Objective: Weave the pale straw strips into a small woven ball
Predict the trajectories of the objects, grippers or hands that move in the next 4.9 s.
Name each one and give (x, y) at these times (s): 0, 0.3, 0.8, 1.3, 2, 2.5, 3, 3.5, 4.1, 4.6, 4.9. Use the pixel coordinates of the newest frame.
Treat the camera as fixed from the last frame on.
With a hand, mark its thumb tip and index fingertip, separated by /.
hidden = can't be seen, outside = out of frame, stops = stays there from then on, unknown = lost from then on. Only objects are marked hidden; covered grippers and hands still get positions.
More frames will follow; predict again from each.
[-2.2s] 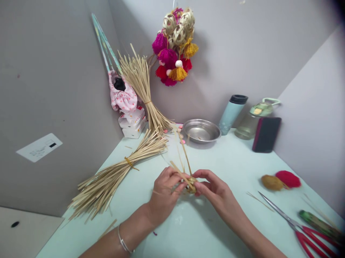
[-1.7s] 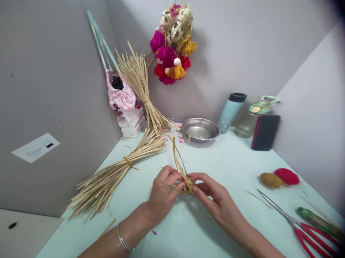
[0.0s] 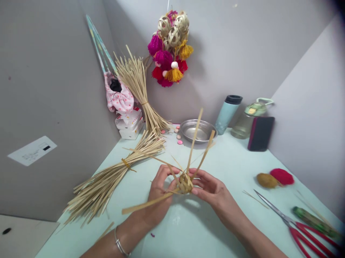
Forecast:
partly woven straw ball: (184, 184) (190, 178) (189, 183) (186, 183) (186, 188) (186, 189) (186, 190) (185, 190) (187, 183) stops
left hand: (177, 179)/(179, 174) (186, 187)/(182, 171) (193, 194)/(186, 176) (191, 192)/(185, 175) (181, 176)/(182, 177) (180, 175)/(178, 179) (178, 174)/(176, 178) (181, 176)/(179, 179) (179, 176)/(178, 174) (184, 186)/(184, 184) (184, 185)/(184, 186)
right hand: (192, 188)/(189, 171) (196, 183)/(192, 170) (194, 186)/(190, 173) (190, 190)/(186, 172) (191, 194)/(184, 177) (190, 195)/(183, 179) (190, 197)/(183, 181) (189, 197)/(181, 181) (190, 188)/(185, 173) stops

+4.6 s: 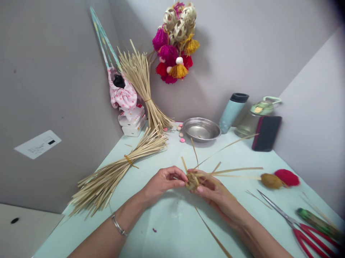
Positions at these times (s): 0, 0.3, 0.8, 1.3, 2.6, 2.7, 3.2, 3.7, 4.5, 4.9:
partly woven straw ball: (192, 182) (192, 182) (192, 179) (192, 178) (189, 174) (190, 176) (188, 175) (187, 176) (185, 173) (184, 173)
left hand: (187, 184)/(187, 182) (187, 182)/(187, 183) (187, 182)/(186, 183) (188, 181)/(185, 182) (182, 172)/(183, 174) (184, 173)/(185, 174) (184, 173)/(185, 174) (186, 177)/(183, 178) (184, 173)/(181, 163) (182, 172)/(184, 166)
right hand: (196, 186)/(189, 172) (195, 186)/(188, 171) (195, 183)/(186, 174) (192, 184)/(188, 174) (194, 180)/(191, 169) (195, 179)/(194, 170) (192, 184)/(191, 183) (192, 183)/(191, 179) (193, 185)/(187, 184) (191, 191)/(183, 187)

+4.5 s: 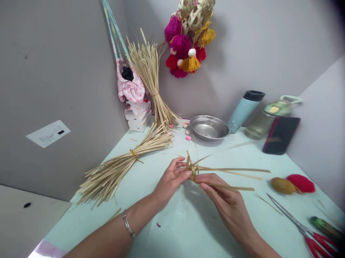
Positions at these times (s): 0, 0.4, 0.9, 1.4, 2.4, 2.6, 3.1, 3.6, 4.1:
partly woven straw ball: (193, 171) (192, 171) (193, 175) (195, 177) (195, 179) (194, 179) (190, 173) (195, 178) (195, 180)
left hand: (192, 172)/(188, 160) (189, 170)/(191, 164) (191, 172)/(193, 166) (193, 175)/(195, 168) (200, 178)/(199, 174) (200, 179)/(198, 174) (199, 180)/(195, 167) (203, 186)/(199, 173) (204, 188)/(199, 176)
right hand: (201, 184)/(195, 183) (199, 190)/(192, 186) (206, 180)/(201, 176) (206, 177)/(202, 176) (219, 178)/(219, 177) (223, 177)/(214, 172) (219, 184)/(215, 180) (219, 181)/(213, 178) (216, 183)/(213, 182)

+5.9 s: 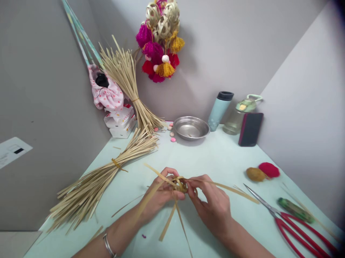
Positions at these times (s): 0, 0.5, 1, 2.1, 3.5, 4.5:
right hand: (192, 184)/(188, 189) (191, 184)/(188, 188) (188, 179)/(195, 183) (193, 180)/(189, 186) (190, 178)/(187, 184) (191, 184)/(186, 188)

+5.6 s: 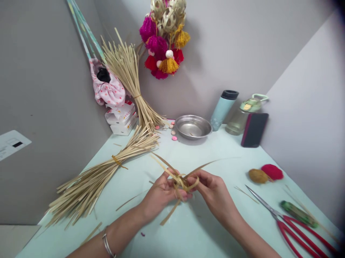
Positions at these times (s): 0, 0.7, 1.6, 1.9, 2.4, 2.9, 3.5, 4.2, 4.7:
left hand: (188, 194)/(179, 177) (189, 198)/(183, 180) (187, 188)/(184, 178) (187, 193)/(182, 177) (190, 200)/(184, 178) (190, 202)/(188, 182) (192, 203)/(187, 186) (188, 204)/(185, 185) (186, 201)/(186, 182)
right hand: (188, 176)/(188, 183) (189, 178)/(190, 188) (193, 183)/(189, 183) (195, 181)/(187, 177) (196, 180)/(190, 179) (192, 175)/(192, 183) (188, 177)/(190, 186) (185, 180)/(187, 186) (186, 179)/(188, 182)

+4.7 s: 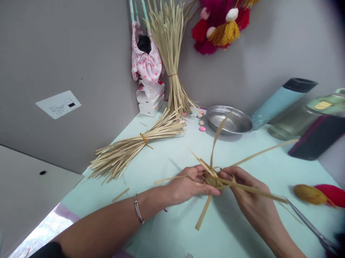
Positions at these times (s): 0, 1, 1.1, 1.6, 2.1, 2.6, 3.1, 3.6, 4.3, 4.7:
partly woven straw ball: (213, 179) (214, 178) (214, 179) (216, 177) (216, 179) (223, 174) (222, 174) (213, 171) (216, 175) (217, 176)
left hand: (224, 197)/(220, 176) (222, 193)/(209, 175) (223, 193)/(209, 174) (226, 191)/(212, 174) (225, 193)/(212, 175) (220, 191)/(219, 167) (216, 175)/(217, 174) (212, 166)/(214, 170) (220, 174)/(215, 172) (219, 177)/(219, 175)
right hand: (221, 174)/(221, 177) (222, 174)/(221, 176) (219, 175)/(219, 178) (227, 174)/(222, 173) (224, 174)/(221, 175) (232, 170)/(230, 168) (227, 172)/(225, 170) (223, 176)/(219, 173) (226, 174)/(218, 170) (226, 172)/(220, 173)

